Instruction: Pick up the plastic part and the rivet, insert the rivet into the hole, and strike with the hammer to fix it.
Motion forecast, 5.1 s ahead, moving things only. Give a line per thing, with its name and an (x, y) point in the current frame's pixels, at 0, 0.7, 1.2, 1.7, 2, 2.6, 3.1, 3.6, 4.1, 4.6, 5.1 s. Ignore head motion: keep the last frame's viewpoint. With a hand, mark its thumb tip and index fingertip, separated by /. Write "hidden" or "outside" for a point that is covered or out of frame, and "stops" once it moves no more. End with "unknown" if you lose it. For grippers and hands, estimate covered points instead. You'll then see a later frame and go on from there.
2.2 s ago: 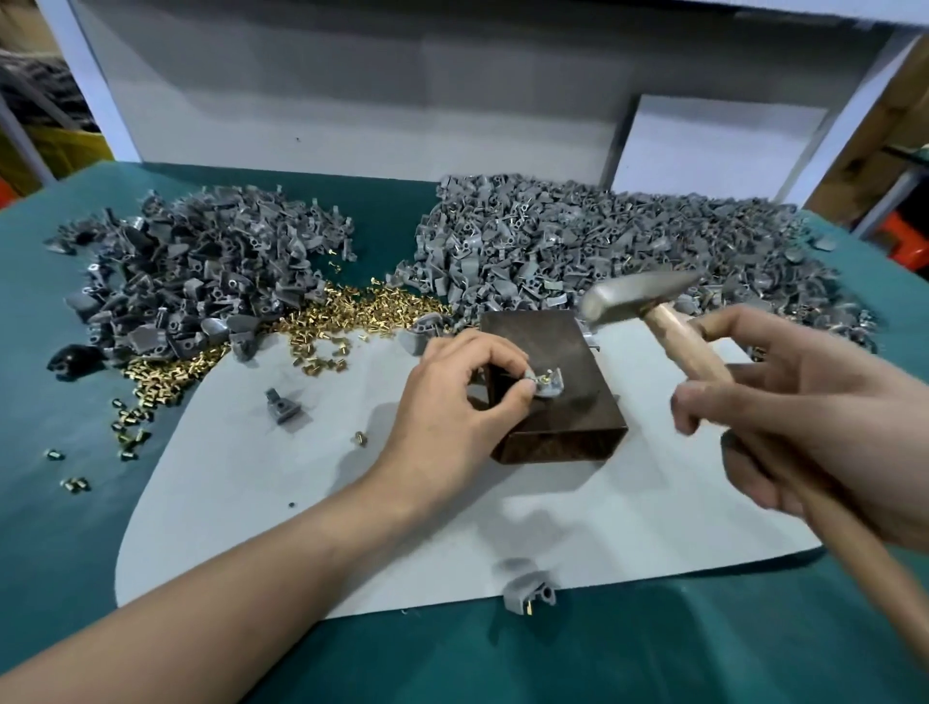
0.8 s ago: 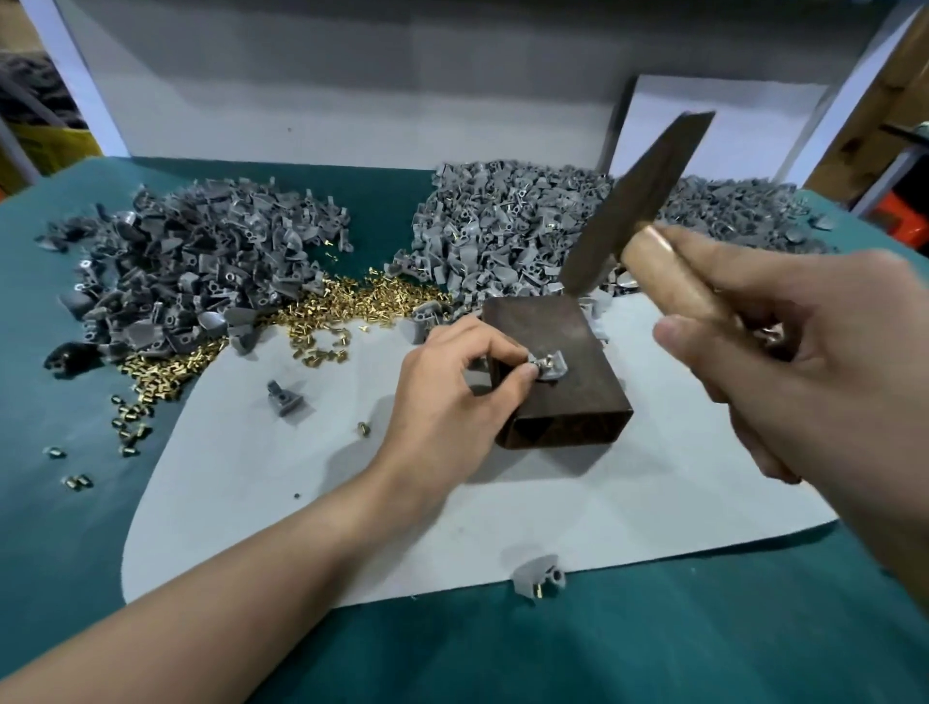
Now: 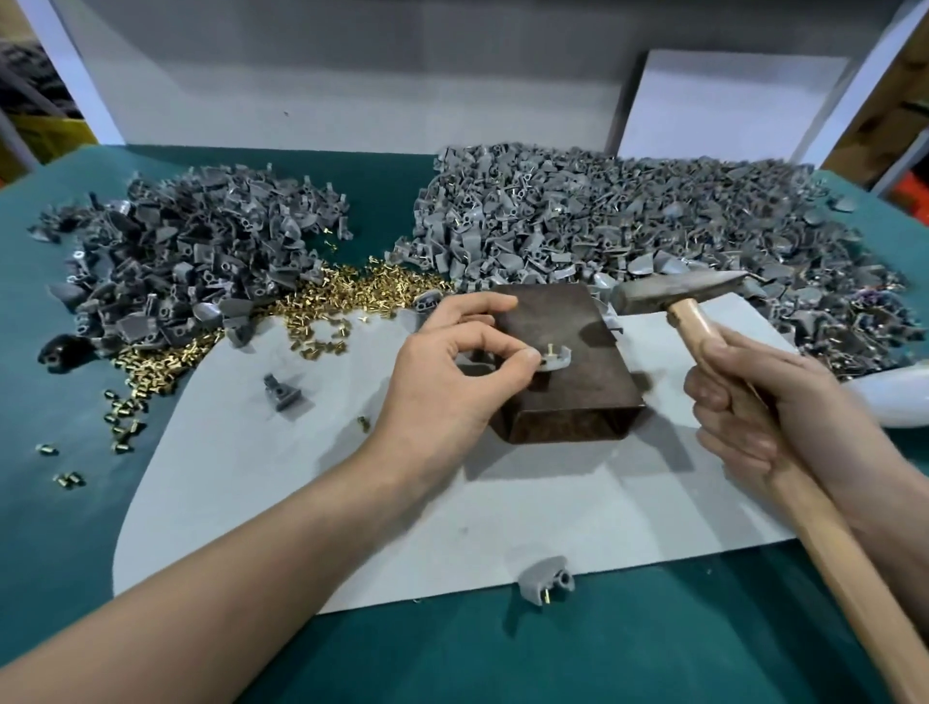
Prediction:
wooden-handled hammer: (748, 406) (697, 328) (658, 358) (743, 435) (712, 445) stops
gray plastic part: hidden hidden hidden hidden hidden (360, 231) (421, 249) (495, 270) (586, 297) (579, 309) (591, 315)
left hand: (537, 358)/(541, 369) (534, 357)/(532, 364) (531, 361)/(526, 365) (573, 129)/(578, 136) (318, 182)/(316, 164) (353, 217)/(348, 233) (377, 298)/(385, 304) (370, 283)/(368, 298) (585, 288)/(592, 288) (575, 300)/(567, 289) (586, 317)/(581, 291)
right hand: (705, 351)/(675, 336) (680, 349)/(621, 254) (617, 354)/(567, 294) (698, 371)/(700, 331) (712, 399)/(705, 378) (691, 396)/(681, 377) (699, 385)/(687, 371) (701, 394)/(680, 377) (591, 295)/(571, 266) (582, 310)/(570, 289) (598, 316)/(603, 309)

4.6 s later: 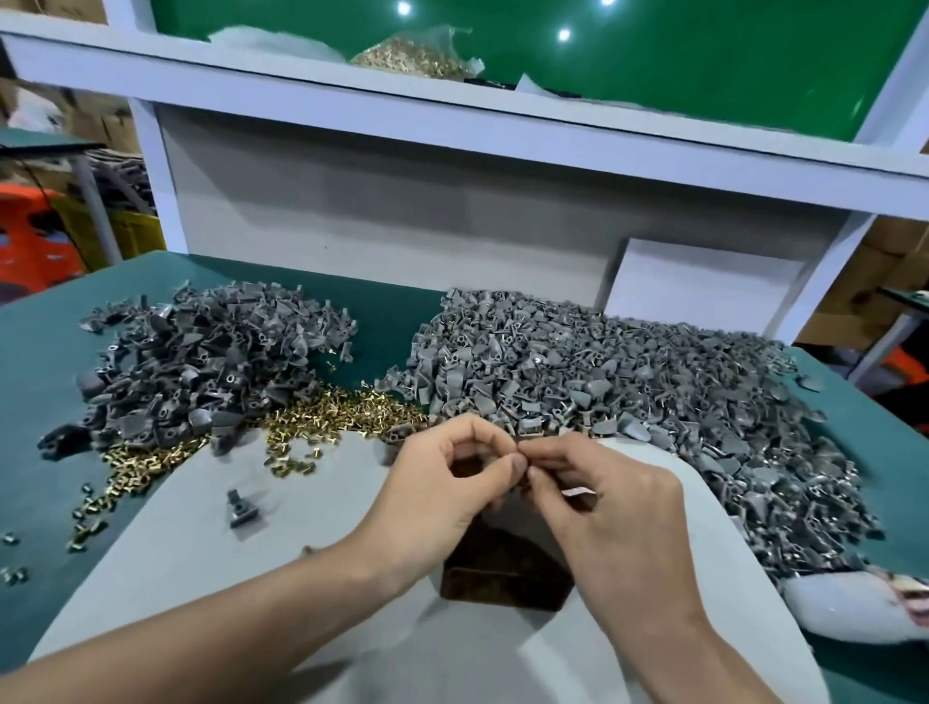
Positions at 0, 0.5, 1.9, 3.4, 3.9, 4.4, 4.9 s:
gray plastic part: (520, 473) (531, 480) (515, 507) (514, 503) stops
left hand: (520, 462)/(511, 452) (528, 480)/(524, 456) (509, 493)/(538, 466) (510, 487)/(518, 505) (500, 489)/(507, 488) (503, 507)/(511, 491) (502, 517)/(508, 490)
right hand: (524, 473)/(510, 456) (539, 481)/(539, 478) (514, 505)/(518, 506) (512, 520)/(517, 530) (502, 506)/(509, 522) stops

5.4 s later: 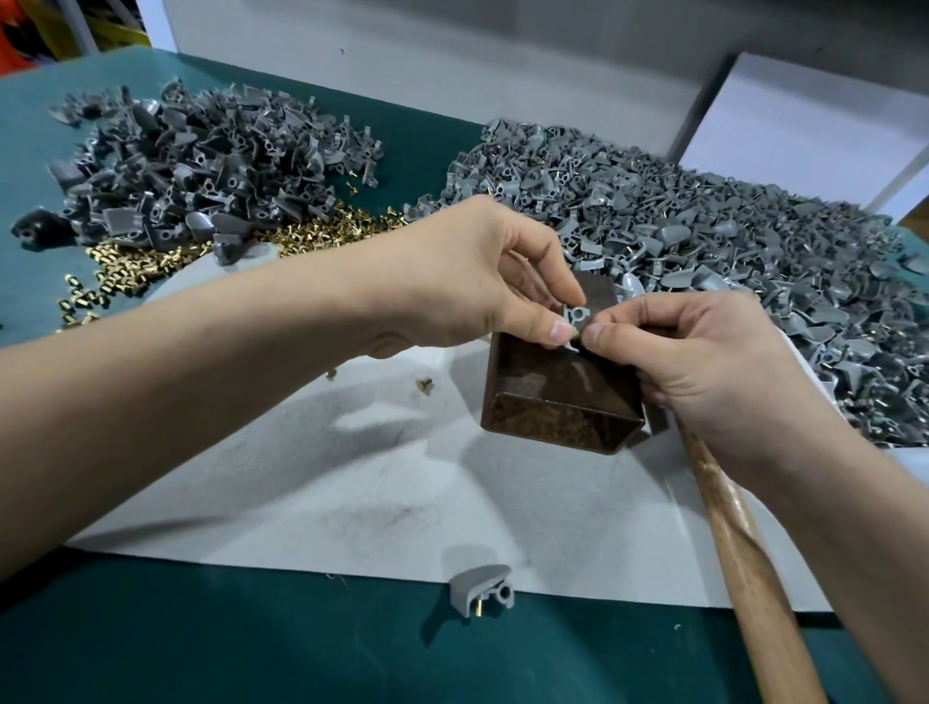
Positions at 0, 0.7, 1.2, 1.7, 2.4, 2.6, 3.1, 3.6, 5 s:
wooden-handled hammer: (718, 491) (718, 491) (718, 491) (718, 491) (718, 491) (718, 491) (718, 491) (718, 491) (767, 357)
gray plastic part: (575, 327) (574, 328) (574, 328) (576, 329) (579, 327) (572, 327) (571, 329) (573, 329) (582, 349)
left hand: (567, 348)/(572, 318) (564, 350)/(566, 319) (565, 353)/(568, 319) (565, 351)/(568, 323) (569, 352)/(579, 327) (561, 354)/(567, 323) (570, 359)/(562, 322) (570, 354)/(560, 325) (559, 344)/(556, 336)
right hand: (572, 331)/(581, 343) (573, 333)/(580, 349) (573, 336)/(581, 347) (571, 335)/(581, 347) (571, 336)/(579, 348) (571, 335)/(578, 346) (587, 341)/(584, 349) (582, 337)/(587, 345) (692, 321)/(693, 336)

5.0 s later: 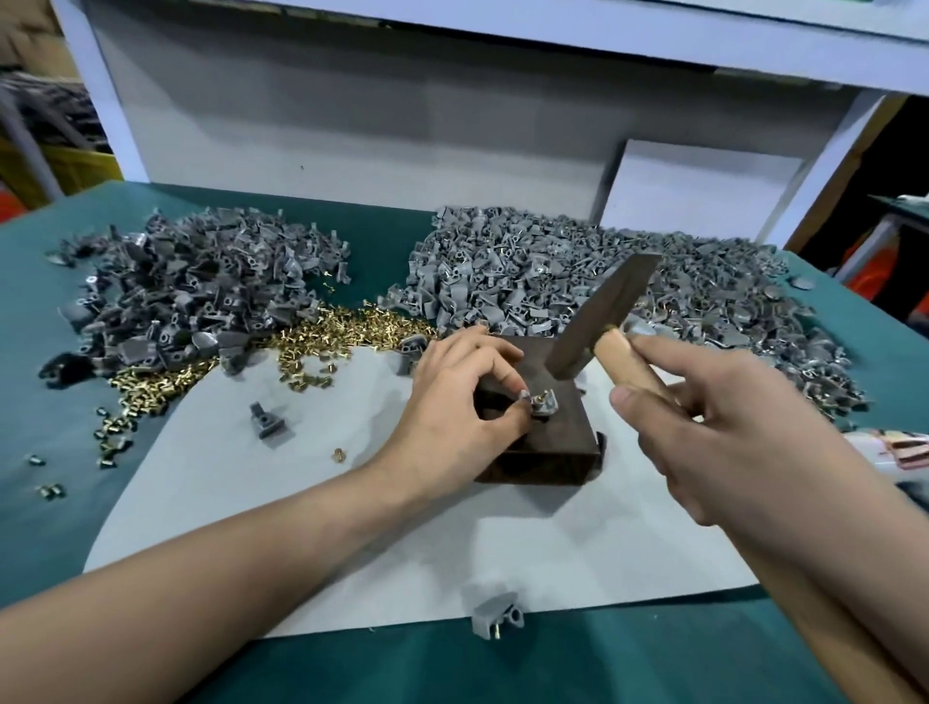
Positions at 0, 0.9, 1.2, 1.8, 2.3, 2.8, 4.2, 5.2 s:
wooden-handled hammer: (656, 402) (630, 415) (633, 410) (627, 414) (650, 376) (651, 439) (665, 445) (670, 509)
left hand: (524, 401)/(521, 397) (526, 408)/(514, 408) (520, 406)/(512, 407) (520, 407)/(509, 409) (525, 406)/(514, 409) (531, 405)/(519, 413) (524, 398)/(511, 411) (328, 314)/(321, 308)
right hand: (610, 380)/(614, 389) (588, 404)/(590, 409) (587, 395)/(592, 403) (595, 392)/(598, 398) (602, 370)/(605, 375) (610, 409)/(552, 403) (637, 397)/(595, 378) (637, 427)/(641, 403)

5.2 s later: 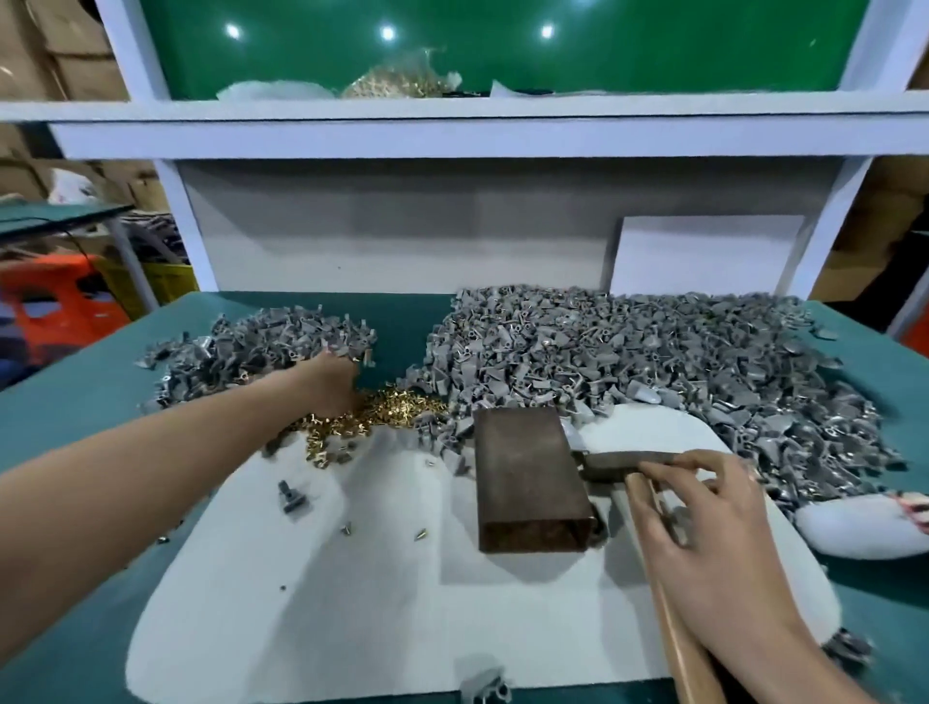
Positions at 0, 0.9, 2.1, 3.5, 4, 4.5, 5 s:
gray plastic part: hidden hidden hidden (499, 473) (512, 482) (518, 474) (510, 469)
brass rivet: hidden hidden (615, 488) (574, 498) (554, 489) (535, 481) (517, 474)
left hand: (351, 396)/(347, 390) (326, 401)/(337, 408) (615, 478)/(605, 476) (484, 470)/(528, 448) (511, 470)/(519, 462) (517, 473)/(519, 457) (516, 485)/(514, 453)
right hand: (630, 494)/(637, 469) (626, 500)/(628, 482) (608, 491)/(621, 472) (579, 504)/(581, 494) (506, 490)/(510, 489) (510, 488)/(510, 471) (517, 479)/(516, 472)

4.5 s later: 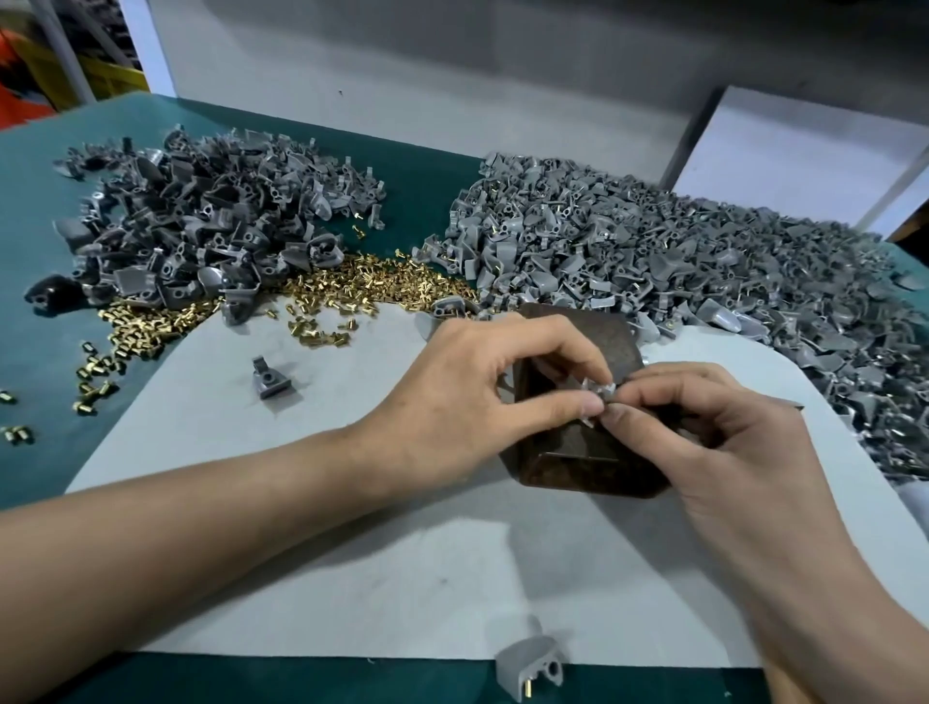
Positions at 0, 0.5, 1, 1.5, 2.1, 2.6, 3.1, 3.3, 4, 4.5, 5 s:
brass rivet: (631, 416) (603, 401) stops
left hand: (597, 399)/(601, 378) (599, 415)/(605, 372) (597, 416)/(591, 379) (594, 415)/(589, 380) (590, 417)/(584, 382) (589, 415)/(578, 382) stops
right hand: (586, 416)/(592, 395) (606, 408)/(600, 397) (624, 411)/(605, 386) (622, 415)/(610, 394) (604, 404)/(605, 386) (598, 399)/(605, 393) (599, 399)/(604, 389) (595, 401)/(597, 385) (599, 401)/(600, 391) (601, 404)/(596, 397) (592, 412)/(608, 401)

